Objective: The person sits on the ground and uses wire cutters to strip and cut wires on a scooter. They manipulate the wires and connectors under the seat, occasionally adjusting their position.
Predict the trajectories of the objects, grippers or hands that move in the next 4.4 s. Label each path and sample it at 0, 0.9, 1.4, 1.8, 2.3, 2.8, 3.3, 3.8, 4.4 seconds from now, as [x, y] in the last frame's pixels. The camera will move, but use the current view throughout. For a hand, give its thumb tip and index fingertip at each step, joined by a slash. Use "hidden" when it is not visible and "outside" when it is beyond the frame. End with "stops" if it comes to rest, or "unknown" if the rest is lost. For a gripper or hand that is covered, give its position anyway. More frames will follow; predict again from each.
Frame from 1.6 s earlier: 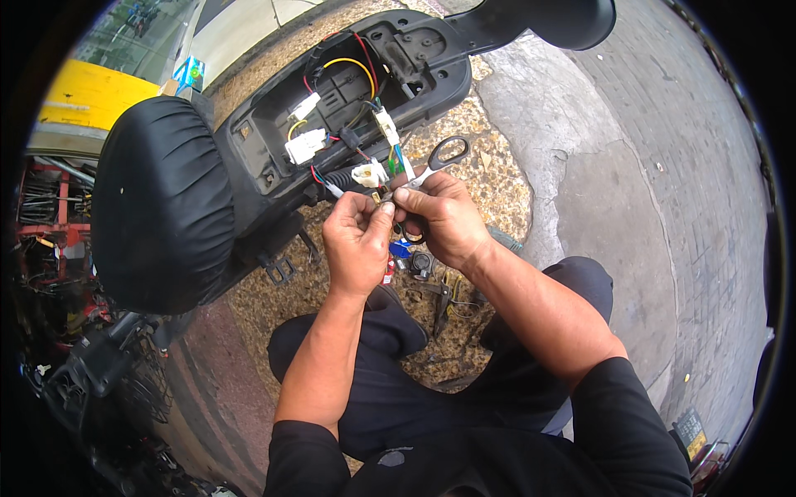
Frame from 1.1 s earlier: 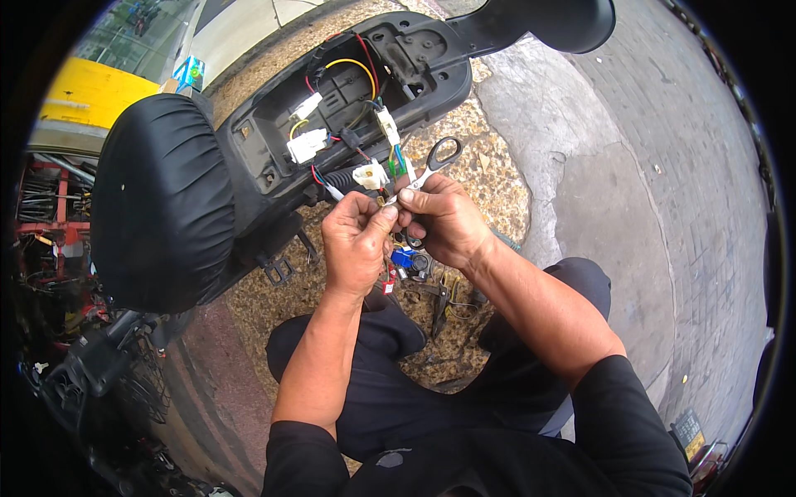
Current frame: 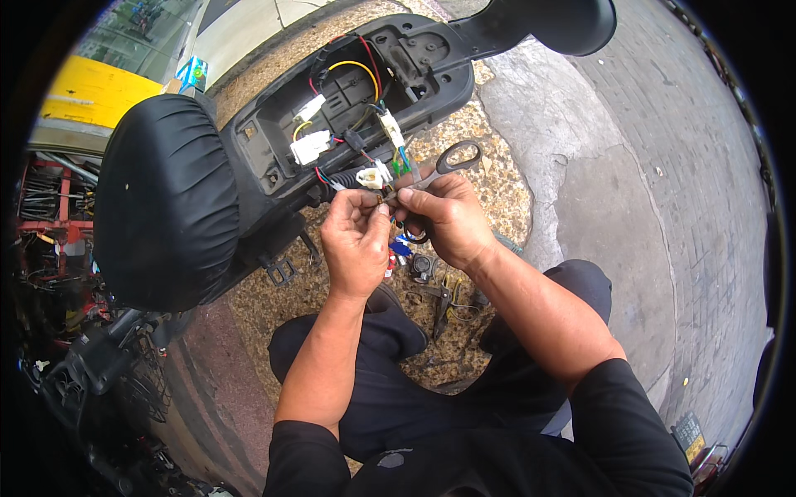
black-handled scissors: [424, 181] [428, 185] [426, 189] [424, 191] [424, 182] [443, 175] [425, 205] [411, 213] [404, 231]
left hand: [384, 206]/[378, 204] [372, 202]/[370, 200] [376, 204]/[373, 205] [383, 207]/[381, 206] [381, 203]/[377, 196] [384, 203]/[383, 196] [383, 191]/[380, 190] [371, 193]/[362, 192] [368, 190]/[359, 193]
right hand: [400, 193]/[398, 194] [394, 201]/[392, 195] [393, 201]/[392, 193] [392, 205]/[393, 198] [406, 189]/[398, 185] [435, 190]/[422, 160] [415, 220]/[406, 200] [455, 179]/[409, 204] [427, 230]/[403, 232]

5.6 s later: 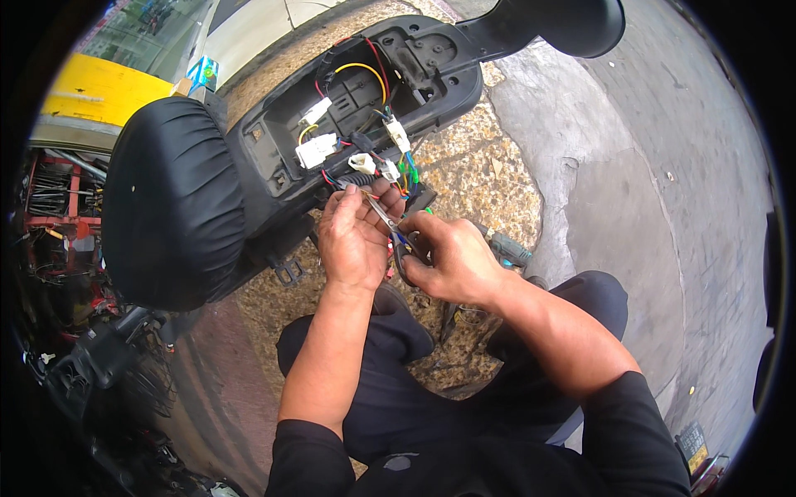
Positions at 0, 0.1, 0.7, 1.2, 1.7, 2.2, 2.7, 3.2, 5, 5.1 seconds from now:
black-handled scissors: [394, 231] [394, 231] [391, 231] [390, 227] [391, 225] [391, 223] [389, 223] [390, 219] [409, 203] [409, 202]
left hand: [346, 188]/[362, 189] [347, 187]/[360, 188] [345, 184]/[358, 186] [342, 185]/[355, 185] [342, 184]/[358, 183] [340, 184]/[359, 183] [337, 184]/[355, 184] [340, 184]/[359, 182] [385, 201]/[382, 199] [385, 201]/[382, 198]
right hand: [411, 260]/[407, 229] [410, 258]/[406, 228] [406, 258]/[403, 227] [410, 254]/[402, 223] [412, 253]/[403, 222] [411, 251]/[397, 210] [410, 251]/[392, 207] [415, 248]/[401, 211] [395, 211]/[396, 204] [396, 210]/[397, 204]

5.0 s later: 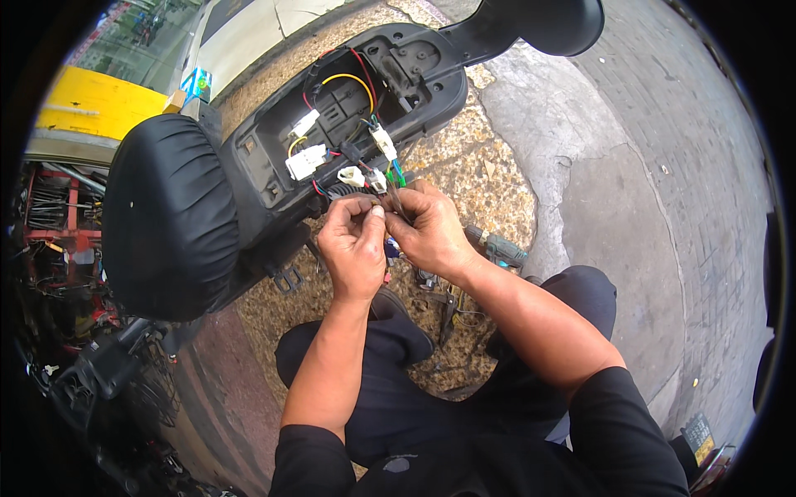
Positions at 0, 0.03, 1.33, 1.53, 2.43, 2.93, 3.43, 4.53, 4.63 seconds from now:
black-handled scissors: [400, 209] [400, 208] [411, 210] [411, 208] [404, 211] [412, 209] [428, 204] [421, 208] [420, 206]
bundle of multicolored wires: [384, 207] [384, 207] [393, 215] [386, 211] [387, 221] [394, 224] [411, 231] [401, 230] [402, 228]
white square socket connector: [351, 176] [351, 176] [372, 206] [354, 200] [372, 200] [377, 205] [387, 222] [372, 213] [374, 212]
left hand: [376, 208]/[374, 206] [376, 208]/[374, 206] [387, 211]/[371, 189] [358, 205]/[350, 184] [354, 200]/[359, 185] [377, 214]/[368, 192] [399, 232]/[394, 212] [388, 222]/[381, 202] [389, 222]/[382, 203]
right hand: [387, 217]/[388, 210] [387, 216]/[388, 211] [396, 220]/[397, 223] [391, 220]/[395, 224] [402, 222]/[408, 221] [402, 217]/[406, 217] stops

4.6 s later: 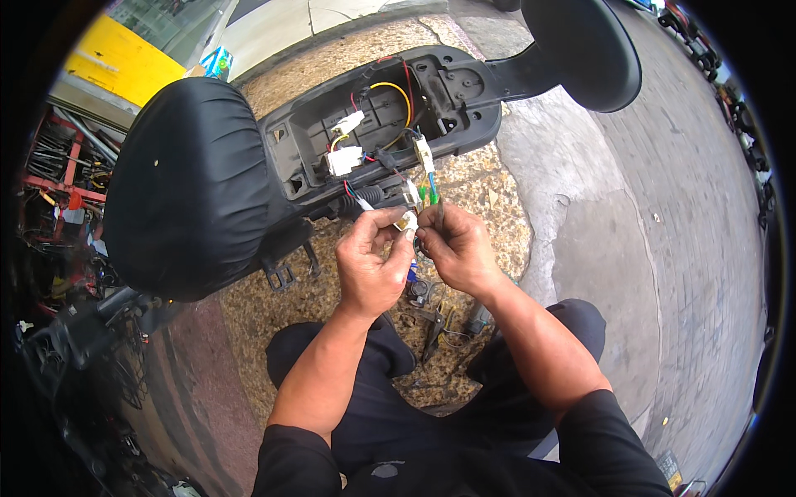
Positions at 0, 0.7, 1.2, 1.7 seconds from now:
black-handled scissors: [438, 224] [421, 223] [418, 201] [426, 190]
bundle of multicolored wires: [418, 242] [407, 241] [397, 224] [398, 215]
white square socket connector: [407, 222] [393, 220] [391, 189] [398, 183]
wide white plug connector: [345, 160] [345, 160] [349, 150] [358, 173]
left hand: [407, 234]/[404, 215] [393, 228]/[383, 211] [329, 154]/[330, 143] [357, 171]/[350, 167]
right hand: [423, 234]/[423, 230] [396, 237]/[391, 222] [388, 209]/[397, 204] [400, 196]/[405, 190]

